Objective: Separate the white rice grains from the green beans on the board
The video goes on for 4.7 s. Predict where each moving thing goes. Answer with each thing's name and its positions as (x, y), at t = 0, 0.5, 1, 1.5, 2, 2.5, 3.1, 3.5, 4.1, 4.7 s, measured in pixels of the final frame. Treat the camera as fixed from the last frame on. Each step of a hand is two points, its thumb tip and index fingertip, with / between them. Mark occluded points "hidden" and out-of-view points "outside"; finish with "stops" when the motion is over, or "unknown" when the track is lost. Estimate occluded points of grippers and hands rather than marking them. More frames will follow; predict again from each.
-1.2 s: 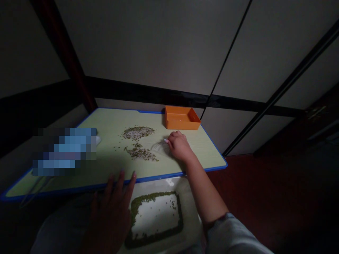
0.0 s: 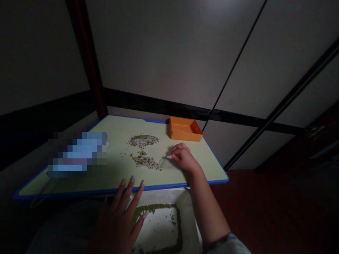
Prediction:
clear plastic protractor: (168, 163) (169, 167) (173, 170) (172, 169) (171, 170) (171, 170) (166, 171) (166, 177) (166, 170) (170, 163)
left hand: (141, 210)/(144, 187) (141, 210)/(144, 186) (141, 209)/(144, 186) (142, 210)/(144, 186) (142, 210)/(145, 186) (142, 210)/(145, 185) (141, 208)/(136, 182) stops
right hand: (168, 157)/(172, 160) (167, 162)/(171, 163) (169, 163)/(174, 165) (169, 163)/(173, 165) (168, 164)/(172, 165) (168, 163)/(173, 165) (163, 165)/(171, 168) (163, 171)/(172, 173) (165, 161)/(173, 166) (172, 156)/(178, 162)

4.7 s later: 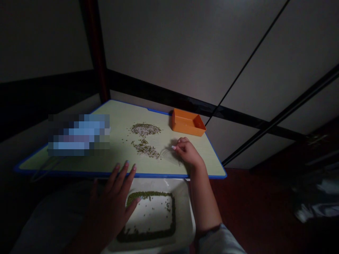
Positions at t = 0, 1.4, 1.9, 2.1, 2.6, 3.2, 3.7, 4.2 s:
right hand: (173, 147)/(178, 154) (171, 151)/(176, 157) (170, 153)/(176, 159) (170, 155)/(176, 160) stops

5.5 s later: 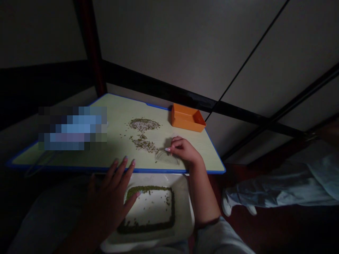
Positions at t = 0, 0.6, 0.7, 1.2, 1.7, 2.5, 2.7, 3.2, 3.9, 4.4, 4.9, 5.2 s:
clear plastic protractor: (167, 156) (165, 163) (165, 163) (169, 152) (169, 151) (168, 153) (168, 152) (167, 153) (164, 154) (167, 153) stops
right hand: (165, 151)/(172, 156) (162, 157)/(169, 161) (163, 157)/(170, 161) (171, 144)/(175, 151) (171, 144)/(175, 150) (168, 147)/(173, 153) (168, 146)/(173, 152) (166, 147)/(172, 153) (163, 148)/(171, 153) (167, 147)/(174, 153) stops

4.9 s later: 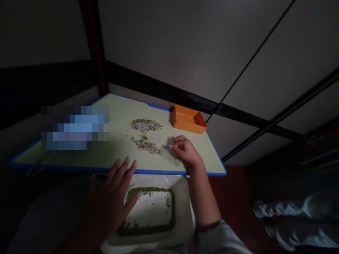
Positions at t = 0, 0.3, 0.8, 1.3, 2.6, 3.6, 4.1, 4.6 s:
right hand: (170, 147)/(176, 153) (170, 147)/(176, 153) (169, 147)/(175, 153) (168, 147)/(173, 152) (168, 146)/(173, 152) (166, 144)/(170, 148) stops

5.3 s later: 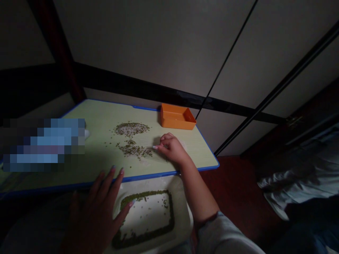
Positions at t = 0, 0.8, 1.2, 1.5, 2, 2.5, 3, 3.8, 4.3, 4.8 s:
clear plastic protractor: (153, 154) (151, 154) (150, 156) (150, 156) (150, 156) (148, 158) (148, 158) (146, 162) (147, 158) (142, 166)
right hand: (154, 148)/(160, 151) (153, 148)/(159, 151) (151, 150)/(158, 153) (151, 151)/(158, 153) (150, 151)/(158, 153) (148, 153)/(156, 155) (148, 153)/(156, 155) (143, 158)/(152, 157) (147, 155)/(155, 158) (141, 163)/(154, 164)

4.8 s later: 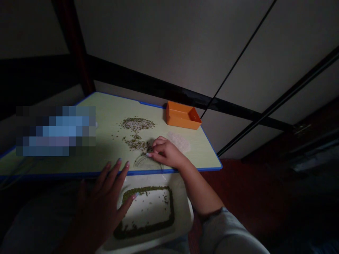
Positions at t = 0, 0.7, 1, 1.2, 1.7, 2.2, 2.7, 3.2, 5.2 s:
clear plastic protractor: (147, 161) (156, 157) (165, 156) (168, 154) (177, 150) (179, 149) (164, 144) (161, 144) (159, 145)
left hand: (132, 191)/(129, 166) (133, 191)/(128, 167) (133, 191)/(128, 167) (133, 192)/(128, 166) (132, 191)/(128, 166) (133, 193)/(128, 167) (136, 195)/(131, 169) (128, 198)/(130, 172) (123, 195)/(127, 170)
right hand: (147, 158)/(158, 160) (157, 152)/(165, 156) (166, 150)/(171, 155) (171, 148)/(175, 153) (179, 142)/(182, 146) (180, 141)/(183, 145) (170, 140)/(172, 144) (169, 139)/(169, 144) (168, 141)/(169, 145)

